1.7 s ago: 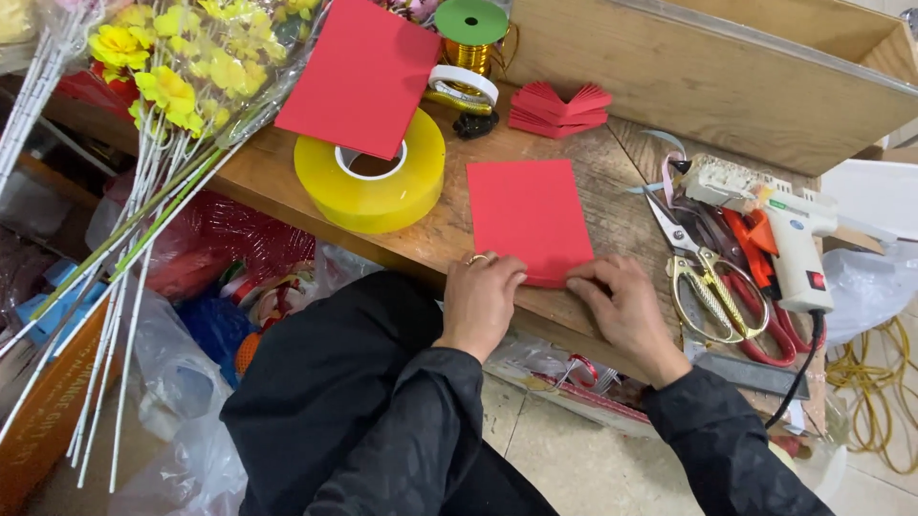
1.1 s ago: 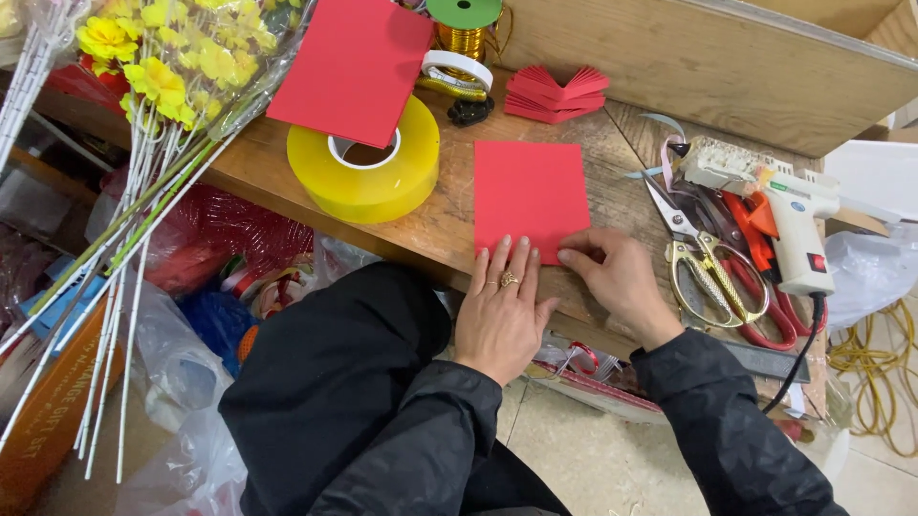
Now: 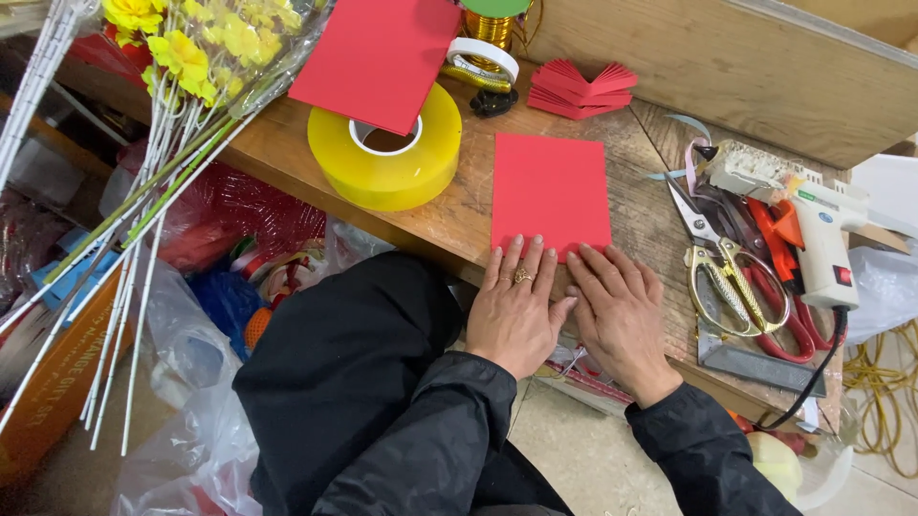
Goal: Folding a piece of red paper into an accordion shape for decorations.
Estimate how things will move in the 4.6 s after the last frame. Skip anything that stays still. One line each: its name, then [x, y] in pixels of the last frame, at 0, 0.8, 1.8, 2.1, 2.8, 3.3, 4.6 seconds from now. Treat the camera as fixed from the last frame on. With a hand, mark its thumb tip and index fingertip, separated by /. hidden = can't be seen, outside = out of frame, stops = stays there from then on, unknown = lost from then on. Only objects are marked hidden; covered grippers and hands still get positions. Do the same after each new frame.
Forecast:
red paper sheet with pleated edge: [551, 198] [551, 201] [589, 256] [612, 243] [545, 222] [547, 217] [557, 215]
left hand: [576, 301]/[552, 252] [606, 306]/[566, 252] [558, 325]/[541, 310] [534, 301]/[531, 278] [546, 282]/[548, 271] [542, 261]/[541, 256] [531, 292]/[538, 255]
right hand: [570, 292]/[568, 258] [602, 297]/[601, 264] [581, 333]/[562, 340] [584, 310]/[581, 298] [589, 288]/[585, 277] [583, 266]/[580, 257] [567, 288]/[558, 263]

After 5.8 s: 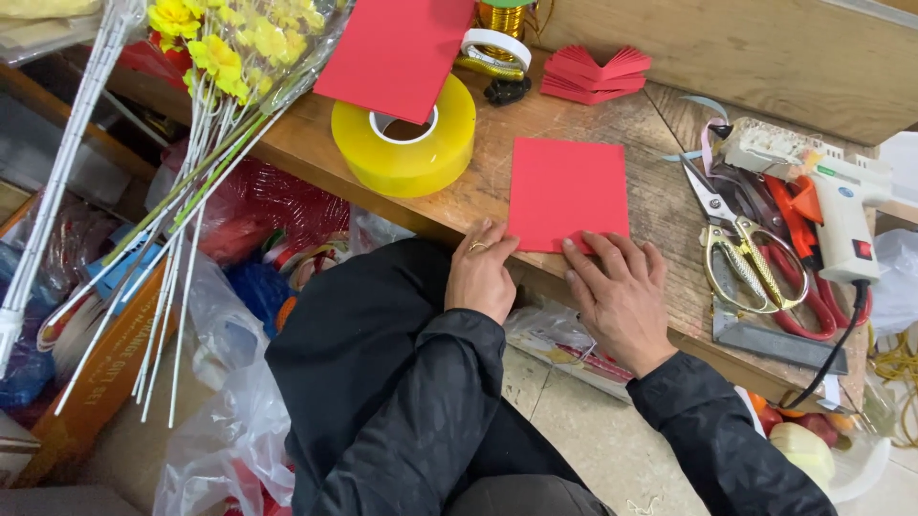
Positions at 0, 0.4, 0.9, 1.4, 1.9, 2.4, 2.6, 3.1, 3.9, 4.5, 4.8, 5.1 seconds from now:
red paper sheet with pleated edge: [569, 196] [570, 196] [565, 196] [565, 195] [567, 197] [567, 198] [567, 198] [568, 199] [546, 306] [572, 338] [579, 348] [586, 345]
left hand: [500, 261]/[517, 237] [505, 255]/[522, 239] [499, 253]/[516, 230] [517, 246]/[516, 230] [520, 238]/[513, 230] [521, 241]/[514, 234] [636, 289]/[603, 238] [523, 292]/[522, 238] [581, 289]/[545, 204] [562, 275]/[551, 254] [560, 278]/[553, 254] [557, 288]/[556, 261]
right hand: [569, 276]/[563, 246] [562, 275]/[557, 245] [523, 282]/[520, 244] [523, 283]/[518, 248] [543, 282]/[537, 245] [619, 282]/[624, 247] [618, 286]/[622, 247] [626, 282]/[632, 248] [593, 350]/[578, 348] [646, 316]/[628, 314] [653, 313]/[641, 308] [668, 303]/[659, 298]

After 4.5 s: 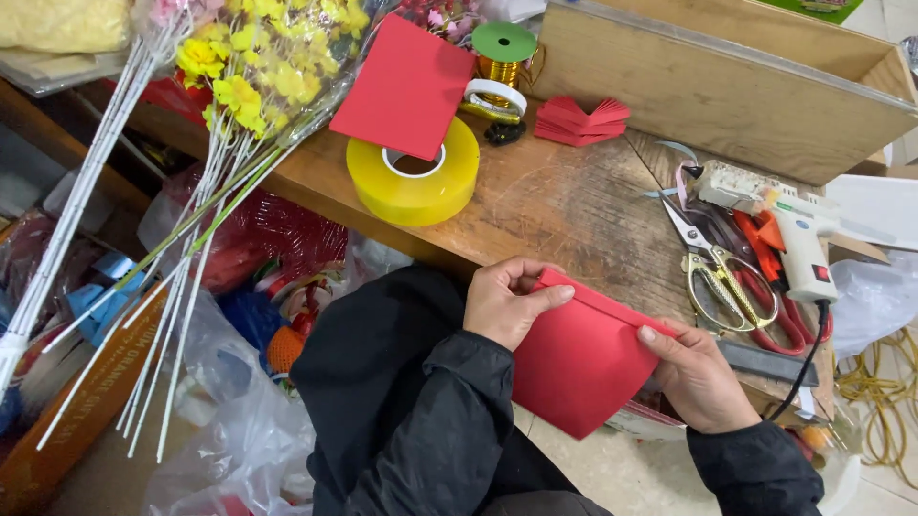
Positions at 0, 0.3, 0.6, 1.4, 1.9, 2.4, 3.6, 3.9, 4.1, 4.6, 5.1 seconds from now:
red paper sheet with pleated edge: [581, 351] [587, 361] [594, 358] [577, 229] stops
left hand: [573, 291]/[561, 274] [569, 295]/[562, 274] [567, 305]/[565, 280] [556, 266]/[546, 271] [548, 256]/[550, 255] [601, 313]/[576, 264] [592, 316]/[572, 267] [590, 311]/[571, 266] [584, 307]/[573, 264] [548, 265]/[537, 253] [542, 268]/[543, 264]
right hand: [645, 330]/[628, 329] [651, 328]/[640, 323] [664, 317]/[656, 313] [610, 287]/[610, 274] [604, 274]/[604, 264] [612, 280]/[614, 260] [596, 305]/[602, 278] [597, 304]/[603, 274] [588, 302]/[595, 271] stops

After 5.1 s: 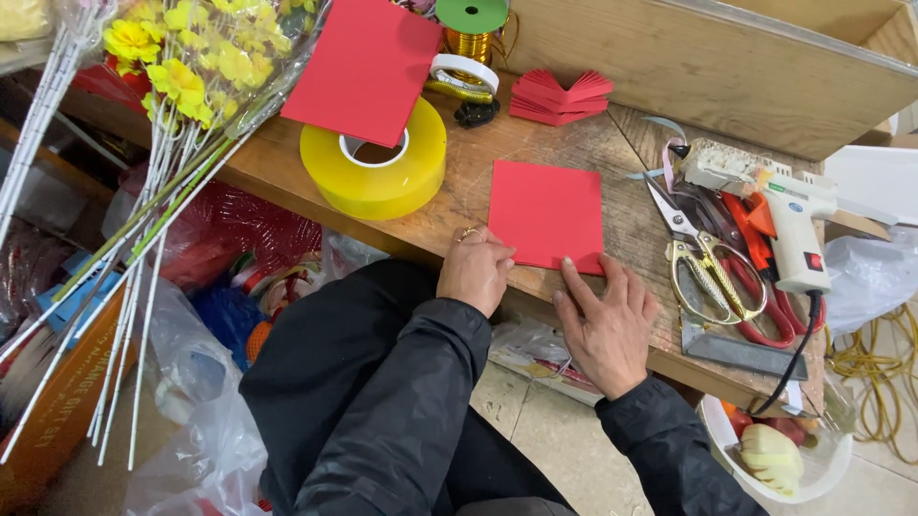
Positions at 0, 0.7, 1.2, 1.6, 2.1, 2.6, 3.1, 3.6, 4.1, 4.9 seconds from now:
red paper sheet with pleated edge: [546, 216] [546, 217] [547, 217] [546, 220] [547, 222] [553, 279] [543, 277] [554, 219] [550, 228] [550, 230]
left hand: [515, 261]/[516, 257] [514, 259]/[515, 252] [583, 302]/[549, 259] [606, 308]/[557, 263] [534, 290]/[487, 243] [543, 357]/[542, 339] [530, 303]/[509, 248] [518, 265]/[519, 241] [520, 274]/[516, 262] [538, 286]/[529, 276]
right hand: [557, 297]/[563, 266] [550, 296]/[558, 264] [558, 292]/[557, 264] [605, 300]/[602, 277] [607, 302]/[603, 276] [568, 322]/[558, 320] [609, 260]/[595, 244] [575, 284]/[576, 246] unknown

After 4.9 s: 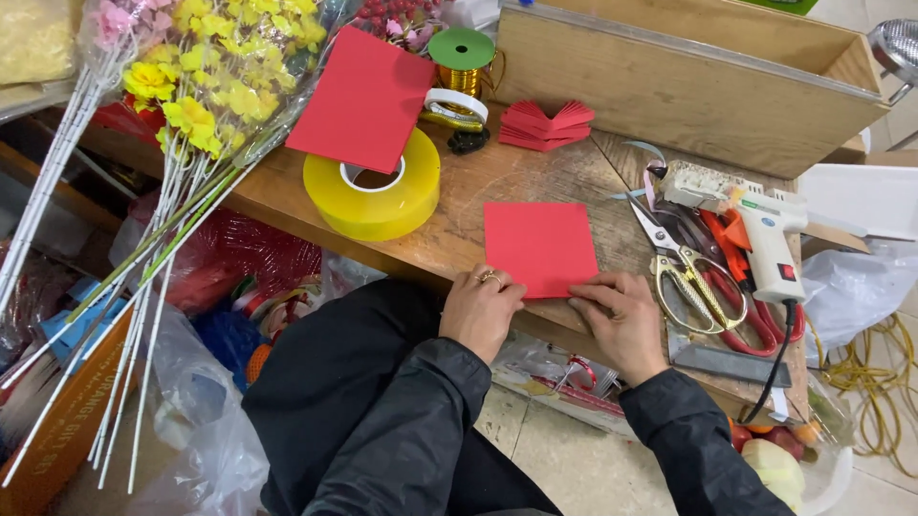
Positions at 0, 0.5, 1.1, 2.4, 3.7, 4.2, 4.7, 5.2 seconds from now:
red paper sheet with pleated edge: [541, 249] [540, 246] [538, 246] [540, 246] [540, 250] [551, 265] [543, 264] [522, 255]
left hand: [531, 302]/[523, 293] [514, 280]/[516, 276] [513, 292]/[516, 282] [541, 356]/[517, 291] [507, 356]/[491, 282] [502, 355]/[510, 308] [519, 314]/[485, 261] [513, 294]/[511, 279]
right hand: [576, 303]/[573, 291] [571, 284]/[571, 272] [575, 286]/[574, 276] [539, 308]/[537, 282] [599, 310]/[599, 284] [591, 340]/[591, 327] [604, 298]/[609, 284] [562, 304]/[559, 285]

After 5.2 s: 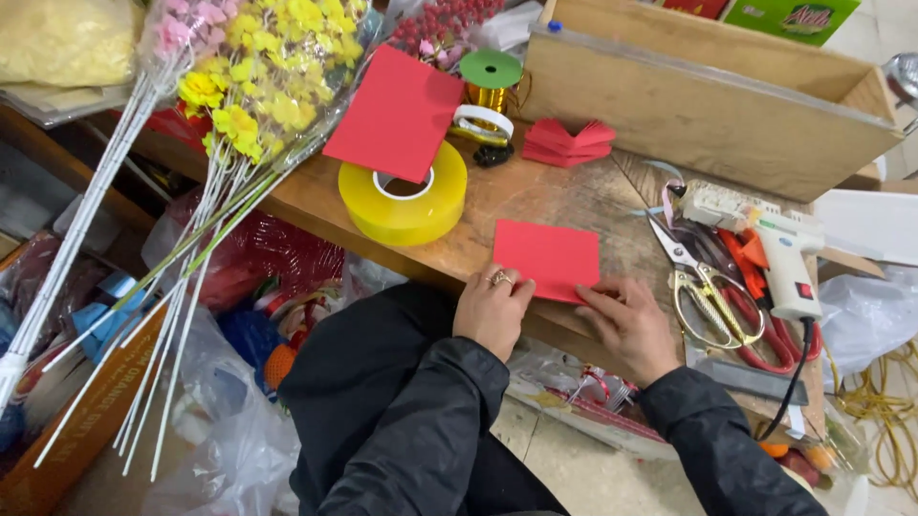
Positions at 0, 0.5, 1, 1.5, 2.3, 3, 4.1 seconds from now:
left hand: [534, 298]/[533, 283] [520, 284]/[522, 275] [522, 294]/[522, 282] [525, 294]/[523, 286] [532, 297]/[531, 291] [541, 289]/[545, 292] [538, 328]/[555, 292]
right hand: [583, 309]/[580, 290] [582, 295]/[584, 285] [583, 302]/[586, 291] [579, 307]/[574, 295] [561, 326]/[564, 302] [582, 312]/[576, 301] [578, 306]/[577, 300]

